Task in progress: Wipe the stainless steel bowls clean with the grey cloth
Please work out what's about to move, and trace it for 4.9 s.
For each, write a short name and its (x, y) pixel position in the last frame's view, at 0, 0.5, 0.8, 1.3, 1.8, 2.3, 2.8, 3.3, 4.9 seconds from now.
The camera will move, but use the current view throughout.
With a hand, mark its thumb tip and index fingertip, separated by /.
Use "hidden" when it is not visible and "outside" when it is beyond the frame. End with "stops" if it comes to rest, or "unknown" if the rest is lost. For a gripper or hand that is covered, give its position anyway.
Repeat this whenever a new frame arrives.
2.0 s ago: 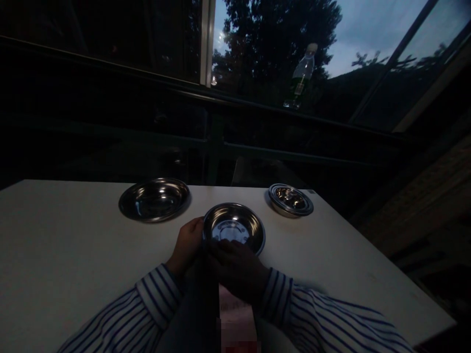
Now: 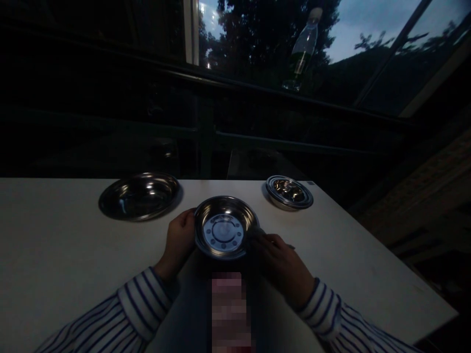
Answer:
grey cloth: (258, 239) (258, 217) (241, 203) (213, 205) (200, 208) (195, 219) (212, 240) (270, 230) (280, 231)
left hand: (197, 212)/(203, 212) (198, 212)/(206, 211) (199, 212)/(207, 211) (197, 211)/(207, 212) (186, 208)/(190, 207) (178, 207)/(185, 210) (176, 206)/(187, 211) (177, 203)/(187, 203) (273, 211)/(275, 209)
right hand: (264, 256)/(249, 241) (264, 225)/(250, 214) (247, 207)/(240, 207) (216, 204)/(211, 205) (206, 213)/(198, 214) (204, 226)/(196, 229) (213, 255)/(208, 254) (272, 216)/(262, 210) (288, 223)/(280, 216)

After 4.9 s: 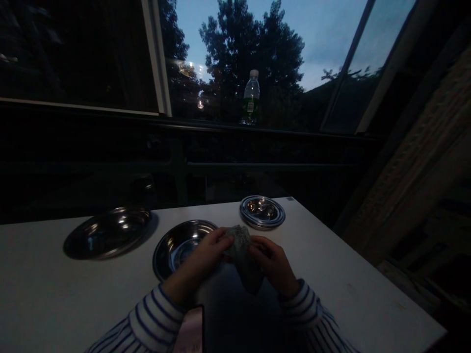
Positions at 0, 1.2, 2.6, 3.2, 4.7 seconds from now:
grey cloth: (244, 255) (252, 250) (248, 241) (246, 238) (226, 246)
left hand: (235, 235)/(240, 232) (233, 241)/(235, 229) (220, 221)/(224, 224) (224, 215)/(228, 217) (208, 208)/(211, 210)
right hand: (250, 246)/(246, 239) (267, 236)/(268, 236) (278, 231)/(276, 227) (277, 232)/(283, 216) (244, 207)/(241, 196)

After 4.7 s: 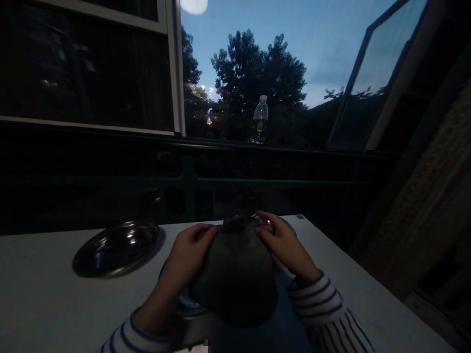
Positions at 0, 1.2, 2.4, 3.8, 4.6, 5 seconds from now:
stainless steel bowl: (191, 298) (191, 298) (191, 298) (201, 257) (181, 233) (183, 232)
grey cloth: (236, 271) (237, 246) (220, 237) (252, 236) (192, 234) (193, 236)
left hand: (219, 227)/(221, 229) (209, 223)/(208, 229) (211, 223)/(216, 223) (200, 228)/(204, 235) (185, 217)/(194, 223) (187, 219)/(196, 225)
right hand: (255, 227)/(251, 214) (262, 222)/(261, 229) (224, 264)/(215, 250) (255, 219)/(253, 210) (197, 246)/(190, 228) (202, 245)/(196, 226)

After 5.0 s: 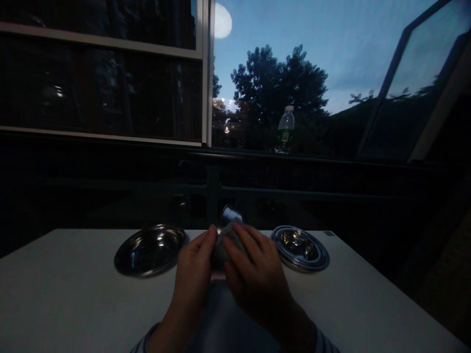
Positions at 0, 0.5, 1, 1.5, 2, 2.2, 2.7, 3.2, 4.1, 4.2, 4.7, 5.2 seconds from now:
stainless steel bowl: (226, 242) (228, 243) (235, 243) (229, 239) (230, 241) (231, 241) (232, 239) (242, 249) (244, 249) (245, 250) (243, 247) (239, 246)
grey cloth: (224, 245) (237, 239) (246, 240) (227, 250) (230, 246) (240, 243) (233, 244) (259, 254) (241, 252) (240, 253) (238, 261) (237, 258)
left hand: (220, 228)/(226, 234) (213, 231)/(232, 241) (216, 232)/(236, 245) (219, 231)/(224, 254) (217, 231)/(223, 247) (217, 230)/(222, 250) (221, 235)/(225, 258) (231, 239)/(232, 262) (224, 233)/(225, 264) (225, 232)/(226, 265) (219, 227)/(227, 256) (219, 229)/(225, 243)
right hand: (234, 255)/(227, 235) (236, 251)/(233, 232) (238, 254)/(236, 233) (234, 268)/(226, 252) (239, 264)/(233, 240) (240, 267)/(234, 243) (242, 261)/(234, 240) (255, 244)/(248, 226) (244, 266)/(236, 250) (246, 263)/(237, 248) (233, 286)/(223, 270) (232, 290)/(222, 272)

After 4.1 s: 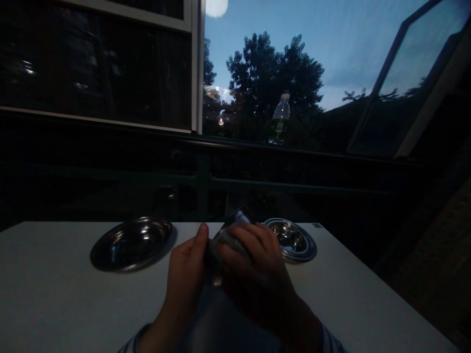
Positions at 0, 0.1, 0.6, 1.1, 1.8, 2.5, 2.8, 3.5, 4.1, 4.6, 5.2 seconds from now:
stainless steel bowl: (230, 243) (231, 244) (230, 241) (226, 239) (227, 242) (231, 246) (232, 248) (229, 250) (222, 235) (226, 234) (231, 245)
grey cloth: (228, 246) (227, 247) (224, 256) (223, 252) (252, 253) (254, 245) (247, 238) (230, 247) (230, 239) (225, 244) (250, 233)
left hand: (210, 226)/(210, 259) (211, 225)/(211, 260) (205, 220)/(212, 251) (205, 222)/(211, 237) (214, 228)/(220, 250) (219, 232)/(221, 254) (220, 235)/(219, 261) (215, 228)/(220, 246) (205, 220)/(214, 226) (213, 225)/(224, 236) (223, 233)/(223, 259)
right hand: (231, 260)/(222, 244) (233, 258)/(223, 242) (218, 283)/(207, 266) (217, 286)/(207, 268) (252, 240)/(244, 224) (249, 242)/(242, 228) (247, 240)/(239, 228) (230, 259)/(221, 242) (225, 264)/(218, 244) (223, 266)/(214, 247) (248, 243)/(241, 223)

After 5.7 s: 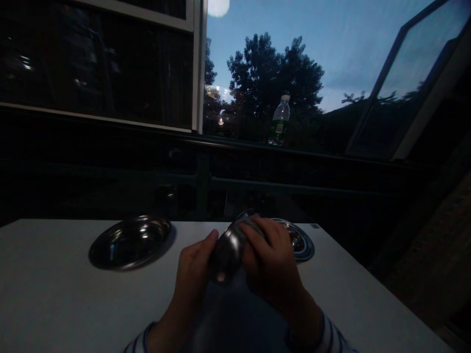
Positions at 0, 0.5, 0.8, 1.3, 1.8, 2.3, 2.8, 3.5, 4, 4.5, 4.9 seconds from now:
stainless steel bowl: (230, 247) (230, 246) (230, 248) (229, 249) (231, 246) (234, 246) (230, 242) (227, 247) (239, 252) (235, 251) (233, 248)
grey cloth: (249, 231) (230, 241) (251, 230) (249, 230) (231, 248) (232, 247) (225, 252) (239, 243) (259, 235) (249, 231) (244, 235)
left hand: (223, 232)/(217, 260) (217, 230)/(215, 255) (217, 231)/(216, 252) (215, 235)/(216, 257) (218, 230)/(217, 257) (220, 232)/(223, 256) (213, 228)/(220, 239) (212, 227)/(219, 233) (227, 235)/(226, 264) (229, 234)/(236, 234) (230, 236)/(236, 231)
right hand: (246, 244)/(237, 227) (230, 261)/(221, 242) (246, 243)/(237, 226) (245, 244)/(236, 231) (226, 271)/(219, 253) (229, 266)/(219, 248) (216, 287)/(205, 268) (238, 261)/(227, 244) (263, 238)/(252, 222) (247, 249)/(239, 232) (240, 257)/(231, 237)

